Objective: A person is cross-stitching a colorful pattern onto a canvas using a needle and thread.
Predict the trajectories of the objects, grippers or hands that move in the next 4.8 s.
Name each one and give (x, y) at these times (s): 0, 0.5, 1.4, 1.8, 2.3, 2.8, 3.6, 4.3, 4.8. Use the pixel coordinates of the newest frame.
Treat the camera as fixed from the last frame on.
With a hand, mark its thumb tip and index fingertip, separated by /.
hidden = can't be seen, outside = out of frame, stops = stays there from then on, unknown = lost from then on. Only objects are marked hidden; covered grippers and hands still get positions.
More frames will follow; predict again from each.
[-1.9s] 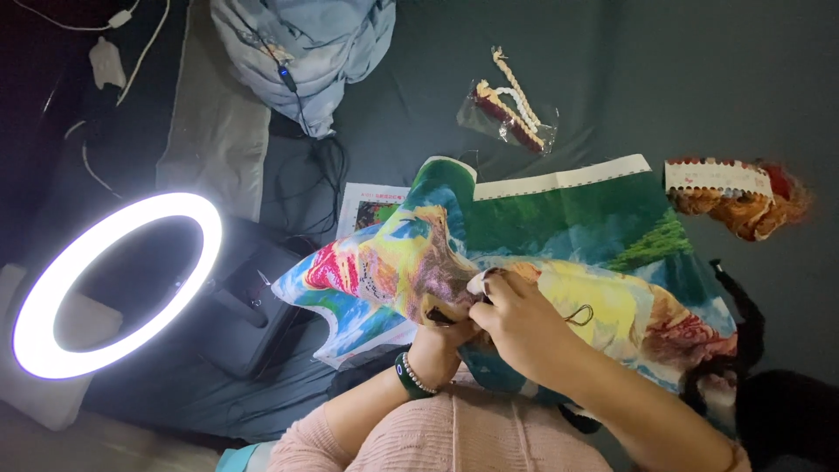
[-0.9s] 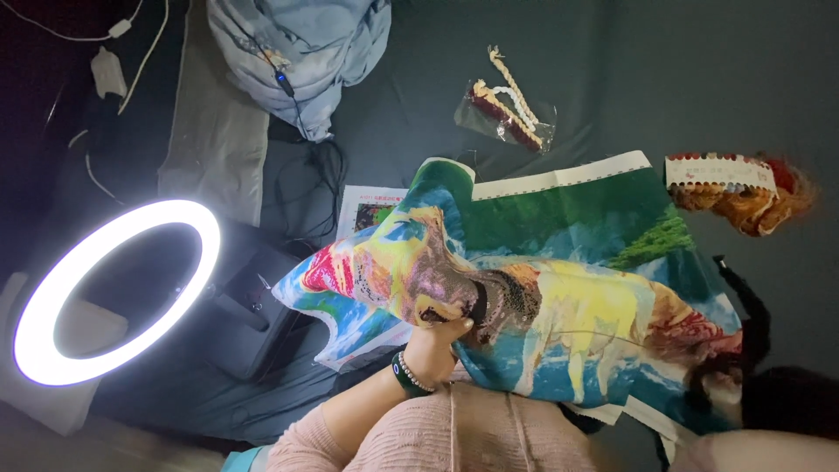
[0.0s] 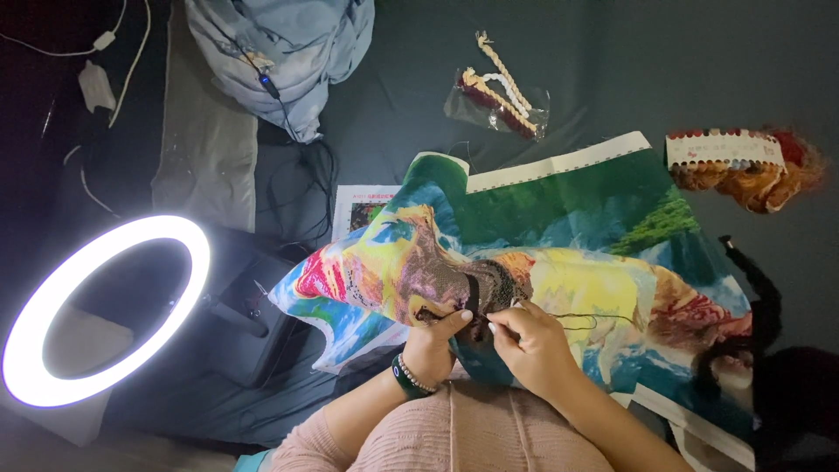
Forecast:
left hand: (472, 310)/(467, 302) (467, 313)/(453, 324) (463, 319)/(462, 310) (469, 312)/(448, 328) (468, 312)/(455, 324) (468, 312)/(428, 326) (469, 309)/(448, 315) (470, 309)/(433, 331) (466, 319)/(469, 304)

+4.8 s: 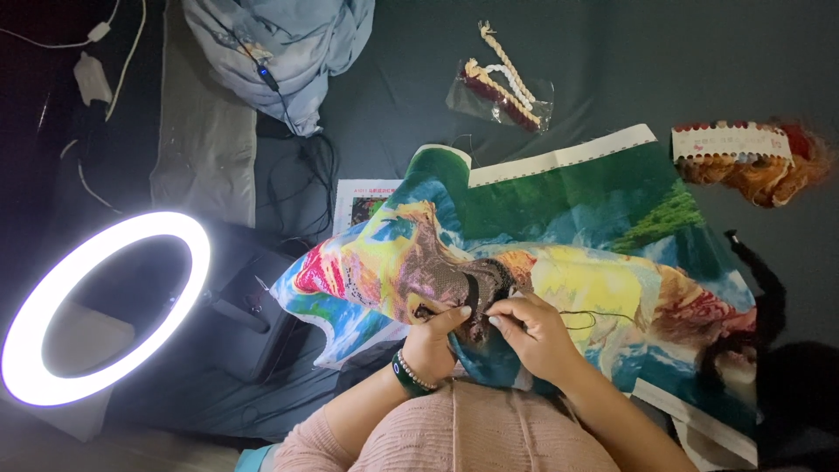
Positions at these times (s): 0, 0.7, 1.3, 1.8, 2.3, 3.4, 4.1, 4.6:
needle with dark thread: (482, 313) (484, 314) (472, 298) hidden hidden (484, 310) (488, 313) (489, 316)
left hand: (468, 317)/(471, 302) (483, 310)/(476, 286) (477, 317)/(472, 306) (451, 331)/(463, 313) (456, 330)/(468, 313) (458, 325)/(470, 308) (472, 315)/(474, 306) (493, 307)/(478, 297)
right hand: (497, 316)/(489, 312) (495, 309)/(484, 309) (487, 309)/(477, 300) (823, 239)/(756, 250) (824, 329)/(795, 310) (500, 325)/(490, 311) (501, 320)/(492, 314) (497, 315)/(489, 312)

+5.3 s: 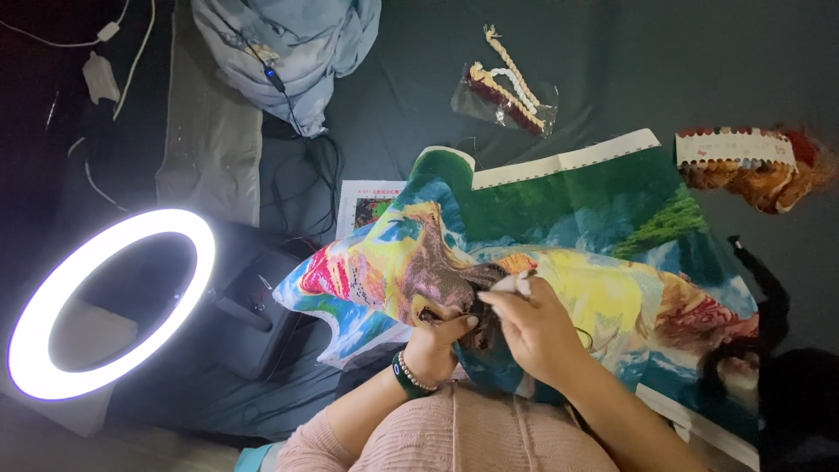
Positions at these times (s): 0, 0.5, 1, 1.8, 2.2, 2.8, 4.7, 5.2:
needle with dark thread: (478, 296) hidden hidden (490, 318) (486, 316) (486, 317) hidden (486, 312)
left hand: (472, 316)/(463, 323) (453, 331)/(472, 313) (462, 325)/(473, 308) (466, 321)/(450, 316) (457, 330)/(471, 313) (475, 324)/(483, 304) (455, 328)/(469, 310) (457, 327)/(468, 309)
right hand: (495, 312)/(484, 300) (807, 277)/(740, 281) unknown

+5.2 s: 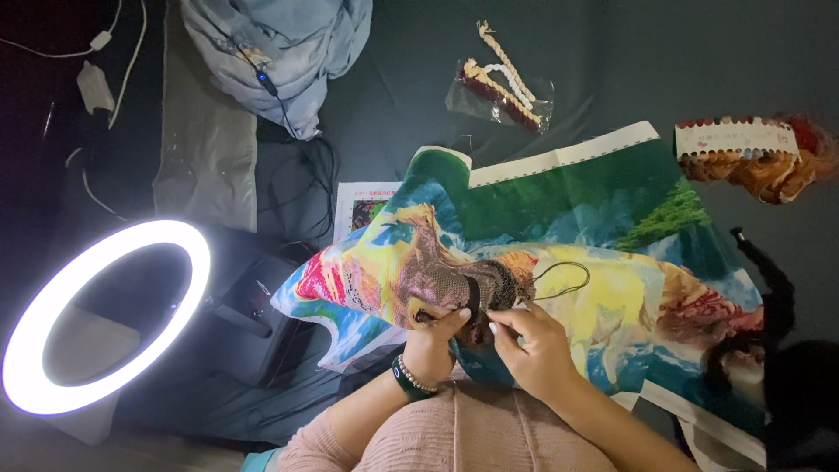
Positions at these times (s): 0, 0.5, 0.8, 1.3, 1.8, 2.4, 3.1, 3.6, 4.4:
needle with dark thread: (485, 312) (483, 313) (482, 313) (483, 313) (484, 314) (478, 318) (497, 322) (487, 343) (488, 312)
left hand: (458, 328)/(468, 309) (454, 331)/(466, 308) (460, 319)/(459, 294) (458, 334)/(466, 310) (468, 320)/(462, 288) (461, 322)/(454, 296) (465, 327)/(465, 301) (455, 326)/(456, 305) (464, 325)/(469, 303)
right hand: (494, 327)/(488, 312) (495, 328)/(487, 313) (494, 326)/(486, 312) (495, 317)/(489, 314) (491, 314)/(482, 315) (487, 318)/(484, 316) (506, 329)/(508, 329) (499, 394)/(499, 388) (502, 330)/(493, 313)

